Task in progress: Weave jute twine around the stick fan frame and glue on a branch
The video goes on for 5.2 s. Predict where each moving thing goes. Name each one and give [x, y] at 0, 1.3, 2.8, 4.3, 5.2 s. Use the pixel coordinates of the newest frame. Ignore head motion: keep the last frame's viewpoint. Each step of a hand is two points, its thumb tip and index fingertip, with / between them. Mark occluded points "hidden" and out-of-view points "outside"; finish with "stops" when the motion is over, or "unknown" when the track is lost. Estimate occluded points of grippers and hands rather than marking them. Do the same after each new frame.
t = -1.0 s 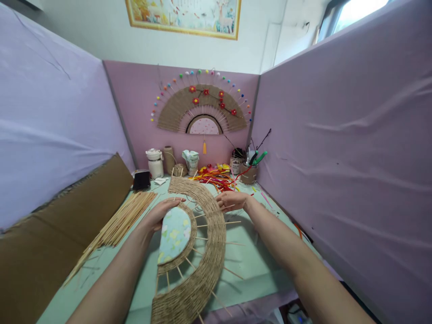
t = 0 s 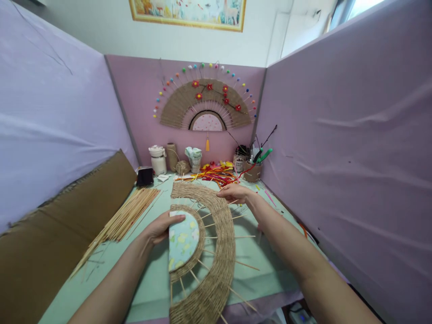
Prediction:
jute-woven stick fan frame: [217, 238] [209, 214] [197, 196] [174, 183] [171, 181]
left hand: [187, 217]/[189, 217] [180, 210]/[181, 207] [168, 202]/[167, 199] [158, 198]/[154, 195] [154, 197]/[148, 192]
right hand: [216, 196]/[218, 196] [215, 191]/[218, 191] [218, 198]/[217, 203] [216, 207]/[216, 211] [212, 223]/[215, 222]

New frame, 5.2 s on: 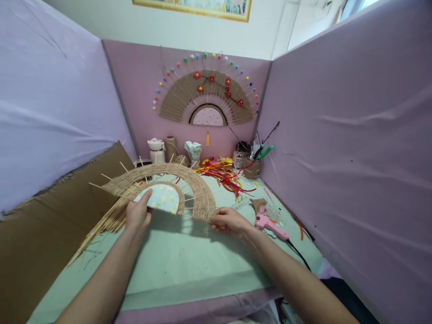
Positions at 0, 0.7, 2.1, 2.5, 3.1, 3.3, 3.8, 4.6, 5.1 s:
jute-woven stick fan frame: [170, 175] [199, 199] [212, 236] [211, 236] [207, 233] [208, 230] [207, 225] [201, 214] [197, 203]
loose strand of jute twine: hidden [229, 211] hidden [176, 192] hidden hidden hidden [217, 177] [217, 189]
left hand: [153, 190]/[147, 185] [167, 197]/[168, 194] [183, 215]/[185, 214] [182, 215]/[184, 214] [179, 211]/[181, 209] [179, 209]/[180, 206] [177, 207]/[177, 206] [170, 201]/[170, 201] [164, 197]/[164, 196]
right hand: [209, 218]/[212, 217] [236, 194]/[231, 191] unknown

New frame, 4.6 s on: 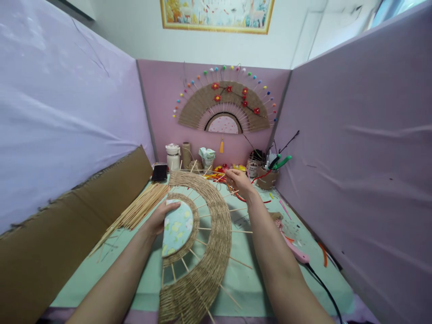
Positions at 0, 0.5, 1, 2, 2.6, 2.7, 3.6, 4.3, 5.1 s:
jute-woven stick fan frame: [211, 221] [209, 209] [209, 209] [200, 194] [197, 189] [196, 190] [196, 188] [194, 186] [192, 185]
loose strand of jute twine: [229, 184] [229, 196] [233, 183] [236, 200] [240, 194] [241, 194] [235, 205] [236, 206] [230, 213]
left hand: [182, 204]/[183, 205] [177, 200]/[177, 198] [177, 199]/[177, 198] [167, 194]/[168, 191] [166, 194]/[167, 191] [166, 194]/[167, 191] [165, 193]/[165, 190] [166, 193]/[162, 190] [163, 192]/[158, 191]
right hand: [225, 171]/[228, 178] [218, 184]/[218, 185] [231, 170]/[233, 174] [223, 193]/[224, 195] [237, 171]/[237, 175] [238, 170]/[237, 174] [227, 198]/[227, 200] [240, 201]/[235, 200] [237, 214]/[231, 216]

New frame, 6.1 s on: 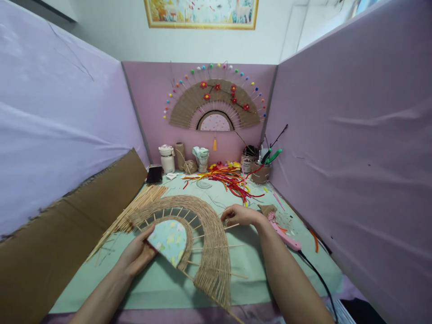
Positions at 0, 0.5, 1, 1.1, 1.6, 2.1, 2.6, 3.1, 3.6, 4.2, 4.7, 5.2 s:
long spool of jute twine: [180, 157] [180, 157] [180, 157] [180, 157] [180, 156] [182, 146] [224, 171] [227, 174] [197, 174] [204, 175] [199, 175] [184, 170]
loose strand of jute twine: [222, 213] [223, 221] [218, 209] [218, 209] [218, 209] [218, 209] [218, 209] [227, 218] [232, 214] [224, 216] [228, 216] [227, 215]
left hand: [157, 227]/[163, 221] [152, 238]/[148, 241] [180, 159]/[181, 156] [180, 154]/[182, 148] [183, 146]/[182, 143] [176, 139]/[176, 133] [203, 158]/[201, 153] [203, 162]/[204, 157] [179, 163]/[177, 159] [182, 166]/[183, 161] [181, 163]/[181, 159] [166, 164]/[166, 160]
right hand: [227, 225]/[222, 224] [232, 225]/[223, 216] [225, 214]/[220, 211] [224, 212]/[220, 210] [222, 218]/[217, 216] [223, 215]/[217, 212] [222, 195]/[225, 181] [239, 185]/[237, 194] [261, 183]/[257, 181] [233, 190]/[232, 180] [245, 183]/[242, 187] [257, 184]/[257, 184]

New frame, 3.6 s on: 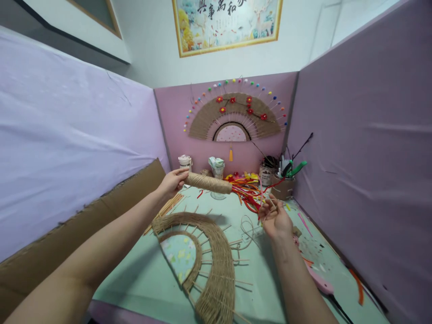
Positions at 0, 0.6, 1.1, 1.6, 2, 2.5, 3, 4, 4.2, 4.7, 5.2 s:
long spool of jute twine: [209, 184] [215, 186] [210, 185] [197, 179] [191, 193] [194, 171] [248, 233] [200, 177] [194, 170] [230, 198] [227, 201]
loose strand of jute twine: [246, 230] [235, 231] [240, 232] [240, 230] [245, 228] [242, 227] [241, 228] [239, 230] [238, 229] [239, 238] [239, 242]
left hand: [191, 172]/[190, 169] [193, 176]/[194, 171] [192, 173]/[193, 169] [181, 173]/[181, 169] [178, 175]/[181, 170] [175, 167]/[176, 163] [221, 191]/[228, 183] unknown
right hand: [278, 199]/[272, 196] [243, 204]/[244, 193] [257, 197]/[255, 202] [273, 199]/[273, 200] [293, 202]/[291, 202] [260, 201]/[261, 198] unknown

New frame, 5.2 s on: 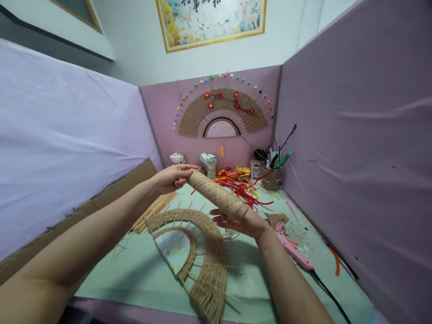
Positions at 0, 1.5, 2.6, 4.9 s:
long spool of jute twine: [217, 194] [181, 169] [190, 175] hidden
loose strand of jute twine: [230, 232] [232, 221] stops
left hand: [194, 172]/[198, 168] [158, 164]/[159, 163] [172, 163]/[173, 160] unknown
right hand: [226, 207]/[216, 204] [268, 190]/[268, 189] [249, 186]/[252, 199] [266, 193]/[270, 191]

